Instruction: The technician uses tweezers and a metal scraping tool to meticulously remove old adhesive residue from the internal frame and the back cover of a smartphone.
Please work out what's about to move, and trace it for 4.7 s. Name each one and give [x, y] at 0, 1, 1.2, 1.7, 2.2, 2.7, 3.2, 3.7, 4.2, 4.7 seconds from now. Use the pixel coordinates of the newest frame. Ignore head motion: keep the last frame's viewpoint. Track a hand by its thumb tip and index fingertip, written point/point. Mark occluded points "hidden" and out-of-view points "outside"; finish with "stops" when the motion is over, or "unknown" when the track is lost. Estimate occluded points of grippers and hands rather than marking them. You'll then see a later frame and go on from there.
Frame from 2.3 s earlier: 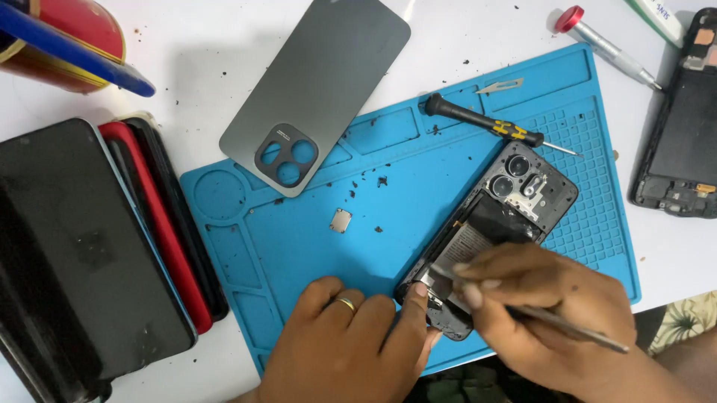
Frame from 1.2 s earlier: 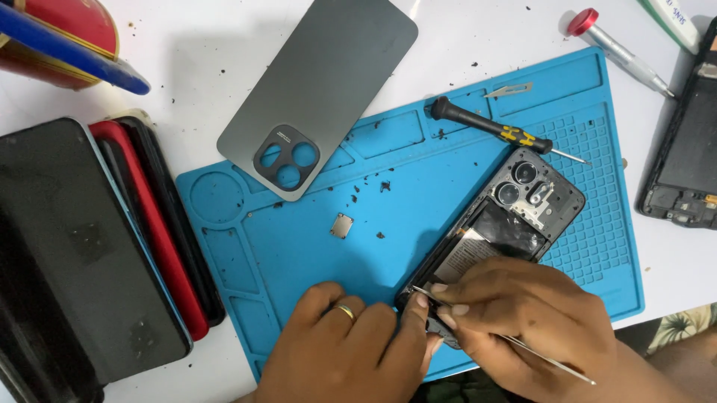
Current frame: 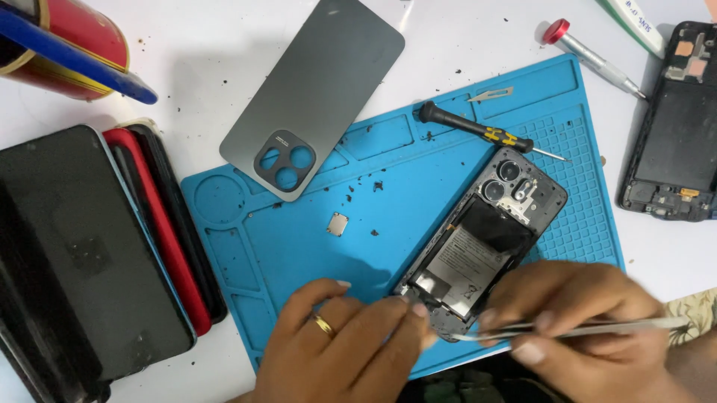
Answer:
curved metal tweezers: [571, 329] [527, 291] [519, 292] [529, 289] [513, 294] [642, 265] [575, 243] [558, 248] [567, 249] [569, 247]
left hand: [439, 338]/[426, 318] [377, 286]/[379, 293] [407, 289]/[393, 282] [427, 317]/[412, 285] [426, 317]/[411, 296] [425, 323]/[420, 289] [441, 329]/[452, 283] [441, 312]/[449, 283] stops
right hand: [516, 342]/[548, 327] [491, 295]/[506, 282] [481, 293]/[492, 285] [484, 288]/[493, 276] [475, 294]/[474, 286] [582, 245]/[620, 247] [524, 242]/[542, 231] [508, 248]/[526, 238] [521, 255]/[535, 234] [512, 237]/[533, 235]

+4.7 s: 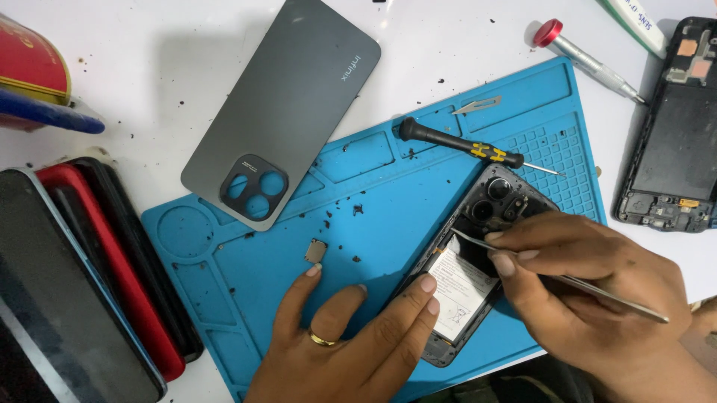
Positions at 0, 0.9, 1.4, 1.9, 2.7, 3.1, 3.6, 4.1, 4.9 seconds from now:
curved metal tweezers: [560, 278] [545, 284] [541, 283] [574, 286] [550, 279] [570, 270] [558, 274] [555, 270] [553, 277]
right hand: [500, 265]/[521, 264] [485, 266]/[511, 267] [483, 276]/[501, 273] [504, 268]/[530, 270] [485, 263]/[507, 265] [500, 246]/[527, 258] [486, 259]/[501, 264] [491, 254]/[507, 260] [492, 260]/[506, 266]

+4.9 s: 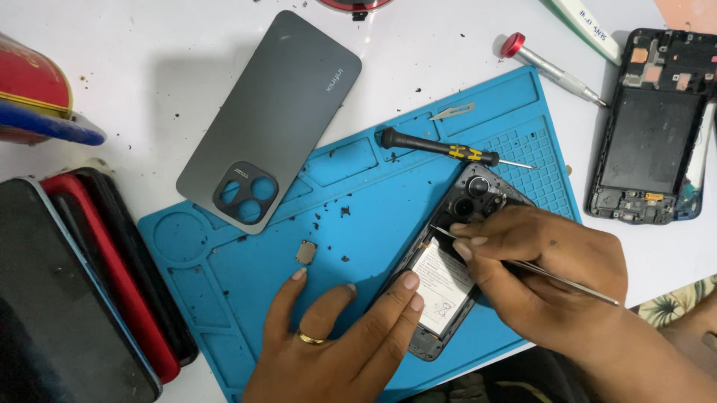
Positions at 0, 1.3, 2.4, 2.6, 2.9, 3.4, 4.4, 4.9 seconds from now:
curved metal tweezers: [524, 265] [536, 246] [533, 252] [530, 270] [509, 291] [511, 283] [524, 371] [495, 306]
left hand: [415, 342]/[419, 306] [417, 339]/[419, 304] [412, 338]/[422, 305] [411, 338]/[422, 306] [420, 350]/[422, 303] [411, 339]/[416, 301] [419, 394]/[408, 398] [371, 314]/[351, 310]
right hand: [469, 252]/[482, 258] [485, 239]/[502, 239] [485, 246]/[498, 245] [478, 268]/[476, 264] [470, 283]/[463, 283] [462, 272]/[465, 273] [480, 391]/[495, 382] [453, 302]/[462, 294]

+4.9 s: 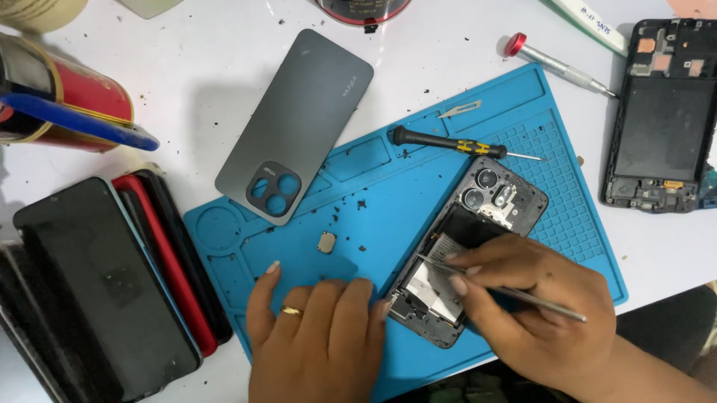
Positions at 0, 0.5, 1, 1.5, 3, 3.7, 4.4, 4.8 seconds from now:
curved metal tweezers: [502, 289] [512, 328] [518, 291] [523, 258] [465, 332] [466, 348] [459, 359] [453, 355]
left hand: [386, 299]/[367, 297] [405, 308]/[382, 303] [405, 311]/[383, 302] [404, 313]/[381, 302] [431, 374]/[413, 340] stops
right hand: [462, 286]/[470, 278] [472, 295]/[461, 291] [449, 336]/[440, 321] [478, 235]/[491, 243] [429, 332]/[426, 324] [429, 338]/[424, 343] [415, 329]/[419, 339] [414, 333]/[422, 341]

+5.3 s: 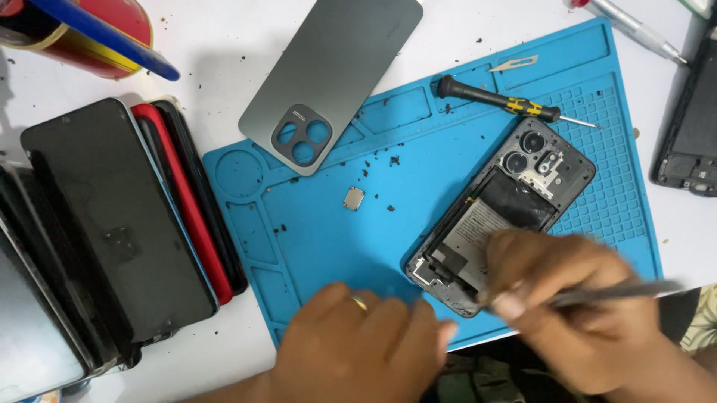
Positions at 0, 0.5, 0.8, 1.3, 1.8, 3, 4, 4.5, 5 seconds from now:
curved metal tweezers: [583, 297] [612, 255] [619, 256] [611, 264] [570, 285] [509, 303] [510, 297] [504, 318] [555, 271]
left hand: [456, 332]/[404, 352] [405, 273]/[413, 266] [405, 273]/[403, 286] [407, 264]/[413, 259] [398, 270]/[415, 264] [389, 276]/[413, 264] [392, 272]/[414, 263] [408, 272]/[416, 260] [438, 288]/[437, 253]
right hand: [503, 304]/[515, 309] [553, 257]/[572, 230] [554, 255]/[575, 227] [545, 265]/[571, 237] [498, 274]/[526, 264] [467, 294]/[476, 301] [470, 291]/[476, 292] [458, 302]/[469, 310] outside

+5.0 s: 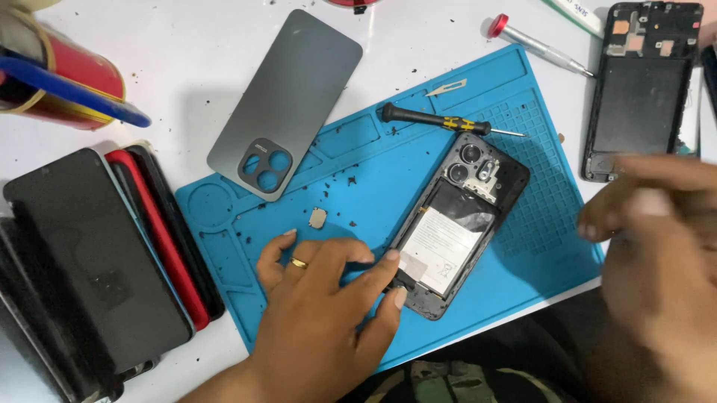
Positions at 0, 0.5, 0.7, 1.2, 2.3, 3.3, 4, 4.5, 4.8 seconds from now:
curved metal tweezers: [497, 267] [533, 231] [542, 227] [563, 223] [467, 280] [446, 358] [495, 254] hidden hidden
left hand: [397, 293]/[395, 261] [382, 281]/[388, 273] [375, 283]/[390, 270] [377, 284]/[397, 260] [384, 282]/[372, 284] [383, 283]/[375, 281] [388, 286]/[375, 281] [415, 316]/[395, 269] [412, 315]/[382, 281]
right hand: [643, 192]/[624, 161] [545, 230]/[517, 202] [537, 209]/[520, 192] [545, 213]/[530, 194] [442, 275]/[430, 267] [424, 333]/[402, 299] [477, 191]/[456, 182] [508, 198]/[525, 160] [501, 222]/[524, 156]

